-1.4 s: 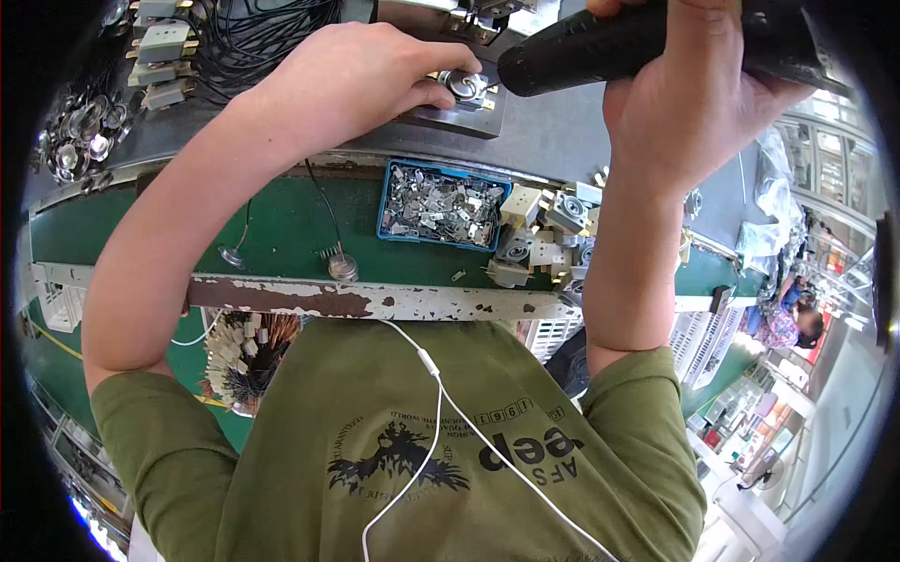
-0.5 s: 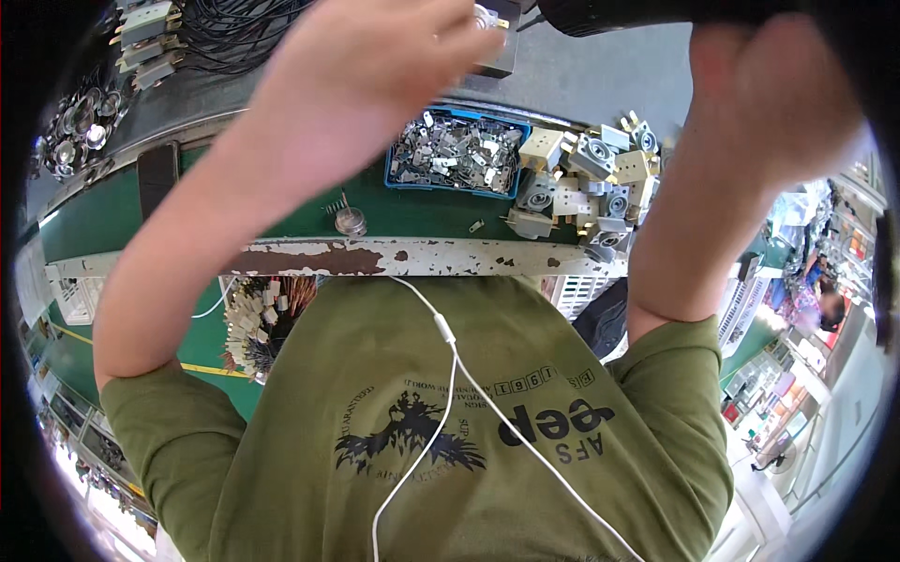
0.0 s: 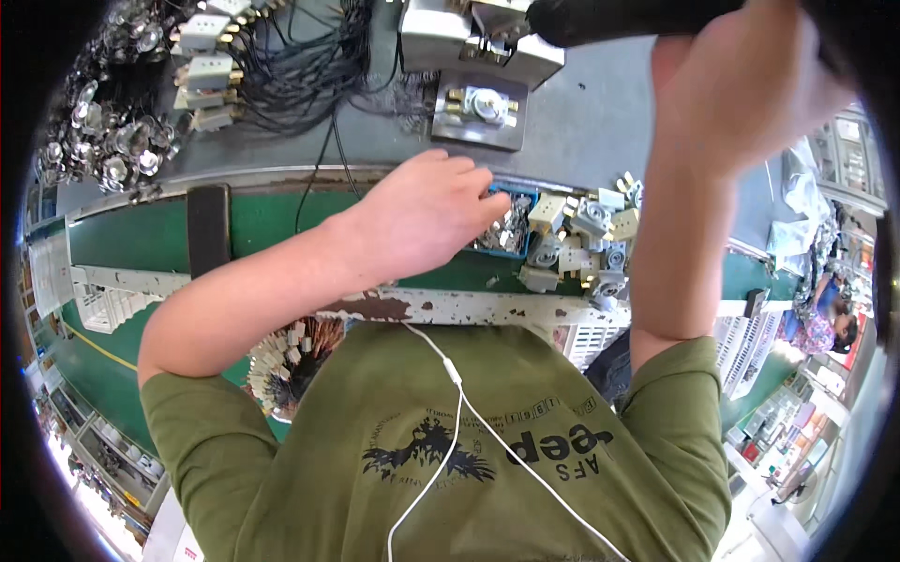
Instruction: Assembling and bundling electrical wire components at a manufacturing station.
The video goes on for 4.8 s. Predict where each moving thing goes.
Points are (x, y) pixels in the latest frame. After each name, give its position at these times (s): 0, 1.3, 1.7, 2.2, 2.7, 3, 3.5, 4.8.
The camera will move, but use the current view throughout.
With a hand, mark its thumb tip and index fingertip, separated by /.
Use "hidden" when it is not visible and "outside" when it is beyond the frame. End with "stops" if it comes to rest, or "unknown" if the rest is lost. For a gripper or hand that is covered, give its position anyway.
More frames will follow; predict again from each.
black electric screwdriver: (654, 14) (540, 12) (498, 53) (469, 55) (467, 71) (568, 38) hidden (547, 27)
thermostat body with brass terminals: (484, 105) (484, 105) (485, 110) (480, 104) (486, 112) (485, 107) outside hidden
left hand: (464, 220)/(471, 215) (453, 119)/(445, 108) (445, 121)/(442, 111) (450, 113)/(438, 85) (452, 113)/(428, 90) (454, 120)/(478, 88) (238, 3)/outside (334, 249)/(334, 232)

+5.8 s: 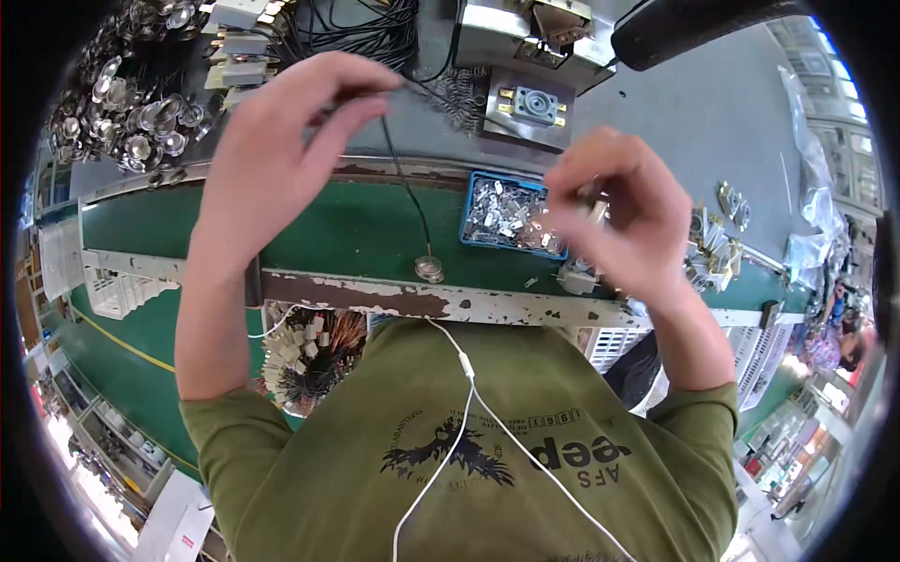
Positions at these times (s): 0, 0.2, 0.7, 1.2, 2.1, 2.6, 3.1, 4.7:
black electric screwdriver: (696, 22) (696, 22) (696, 22) (696, 22) (696, 22) (696, 22) (696, 22) (731, 40)
metal disc with black-sleeved wire: (591, 194) (605, 178) (572, 199) (573, 177) (572, 129) (632, 111) (564, 147) (529, 105)
left hand: (378, 107)/(386, 82) (492, 91)/(506, 71) (529, 107)/(531, 95) (481, 171)/(501, 147) (496, 111)/(500, 97) (530, 141)/(535, 129) (504, 155)/(493, 141) (515, 114)/(526, 89)
right hand: (527, 225)/(532, 183) (578, 170)/(575, 152) (532, 200)/(528, 159) (541, 215)/(522, 176) (586, 132)/(556, 102) (655, 117)/(628, 81) (566, 171)/(563, 121) unknown

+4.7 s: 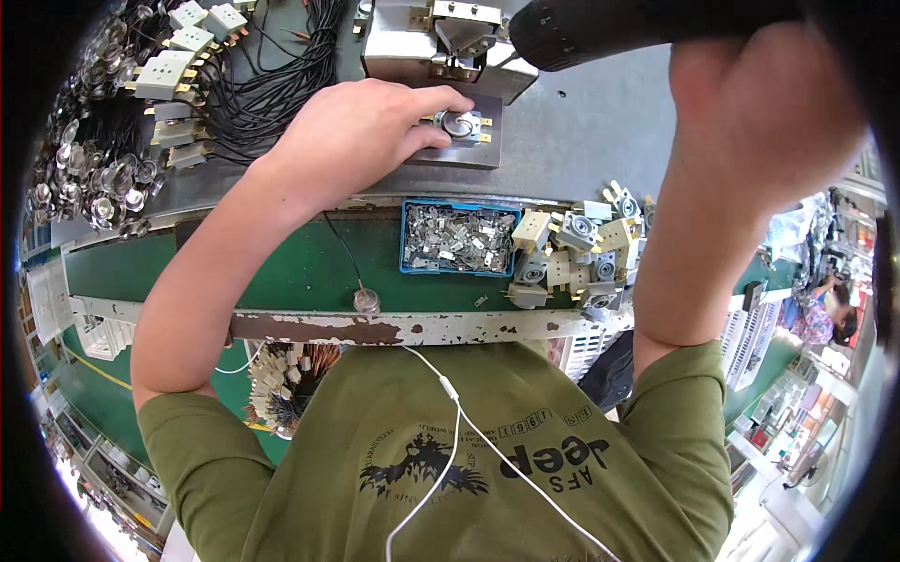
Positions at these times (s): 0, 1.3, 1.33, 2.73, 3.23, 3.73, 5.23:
black electric screwdriver: (647, 20) outside outside (583, 57) (529, 88) (620, 72) (607, 38)
left hand: (441, 136)/(452, 107) (442, 139)/(455, 109) (442, 139)/(456, 109) (437, 129)/(452, 98) (449, 146)/(452, 115) (447, 252)/(446, 248) (433, 140)/(426, 135)

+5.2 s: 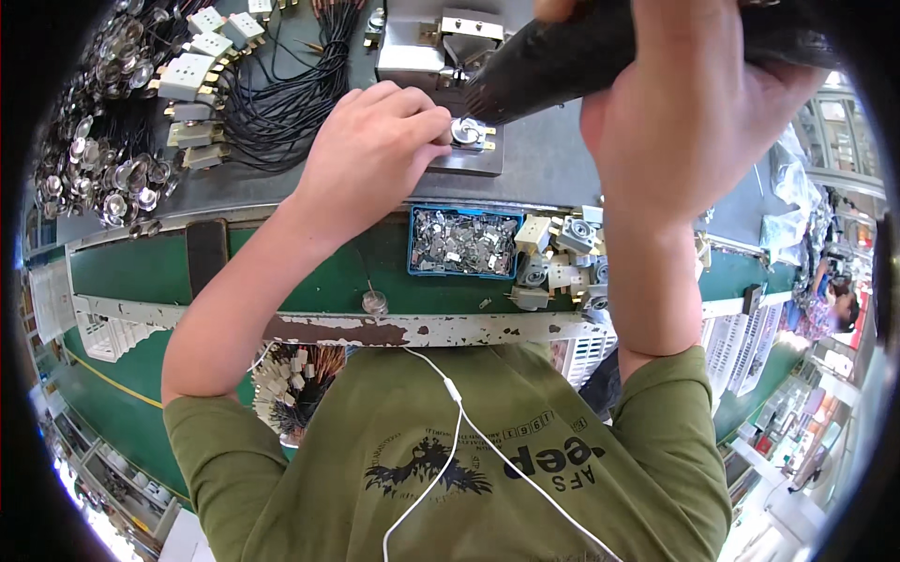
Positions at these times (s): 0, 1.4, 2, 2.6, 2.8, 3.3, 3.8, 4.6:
black electric screwdriver: (598, 51) (465, 89) (624, 111) outside stops
thermostat body with brass terminals: (470, 135) (476, 139) (451, 152) hidden hidden hidden hidden hidden
thermostat body with brass terminals: hidden hidden hidden (578, 237) (596, 227) (472, 141) (459, 136) hidden
metal disc with black-sleeved wire: (465, 131) (472, 137) (444, 151) hidden hidden hidden hidden hidden
left hand: (439, 148)/(432, 143) (442, 148)/(430, 126) (427, 166)/(466, 137) (328, 151)/(329, 131) (325, 171)/(327, 159) (357, 164)/(357, 146) (360, 162)/(360, 142) (348, 120)/(355, 98)

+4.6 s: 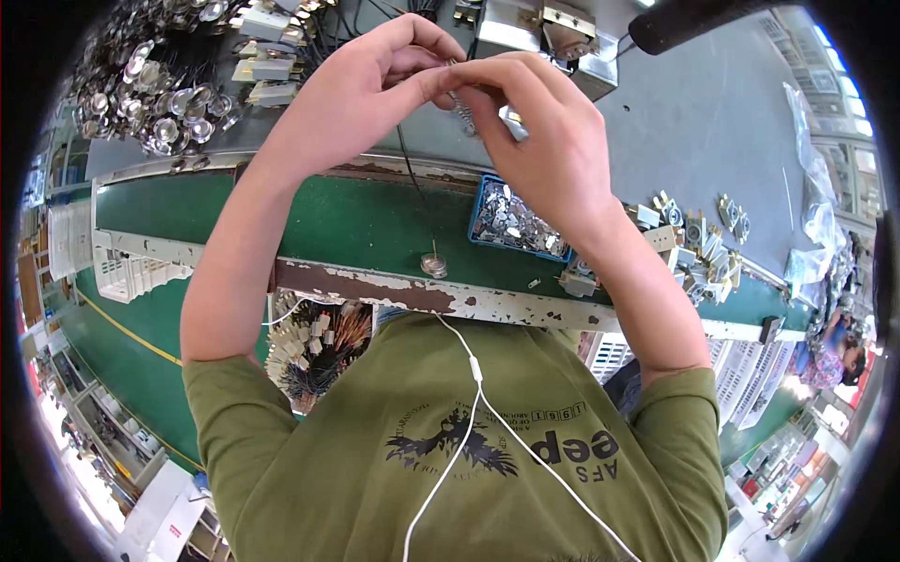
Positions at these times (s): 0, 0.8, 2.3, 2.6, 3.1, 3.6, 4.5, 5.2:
metal disc with black-sleeved wire: (433, 266) (490, 252) (591, 180) (583, 173) (570, 152) (598, 124) (555, 180) (535, 184)
left hand: (446, 78)/(453, 60) (410, 82)/(412, 65) (486, 167)/(507, 155) (472, 152)/(504, 141) (495, 146)/(501, 127) (517, 142)/(518, 133) (483, 170)/(505, 160) (499, 196)/(505, 165)
right hand: (468, 98)/(460, 75) (472, 224)/(452, 198) (572, 202)/(570, 174) (574, 183)/(557, 146) (579, 149)/(557, 123) (598, 139)/(607, 107) (555, 181)/(544, 152) (572, 178)/(563, 133)

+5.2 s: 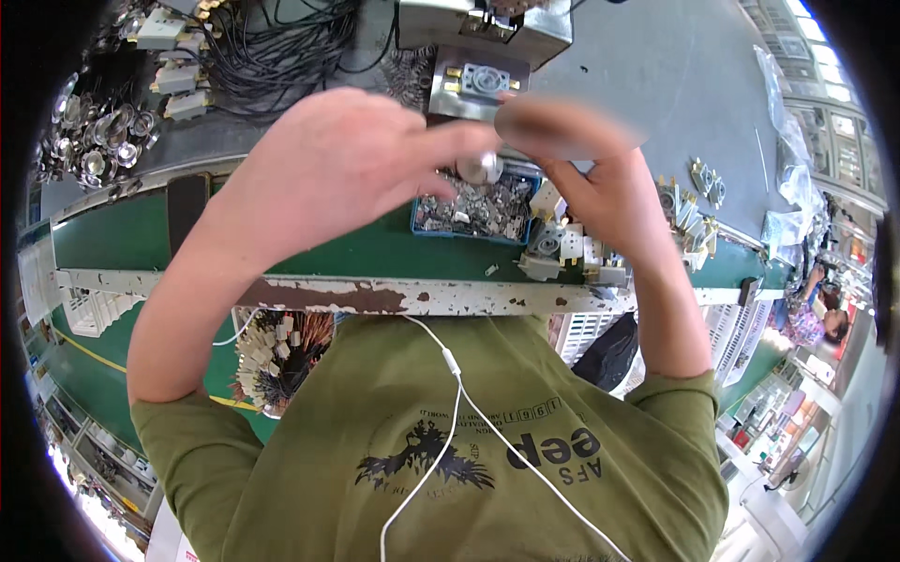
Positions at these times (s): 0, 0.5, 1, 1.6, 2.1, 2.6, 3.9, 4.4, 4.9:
black electric screwdriver: outside outside (692, 12) outside outside (657, 2) (552, 48) (656, 53) outside
metal disc with black-sleeved wire: (478, 166) (479, 82) (480, 81) (484, 85) (483, 82) (483, 82) (485, 82) stops
left hand: (435, 185)/(439, 147) (456, 99)/(478, 72) (461, 98)/(477, 67) (462, 100)/(481, 70) (464, 104)/(480, 74) (464, 100)/(476, 69) (464, 98)/(479, 63) (449, 205)/(448, 204) (450, 214)/(450, 208)

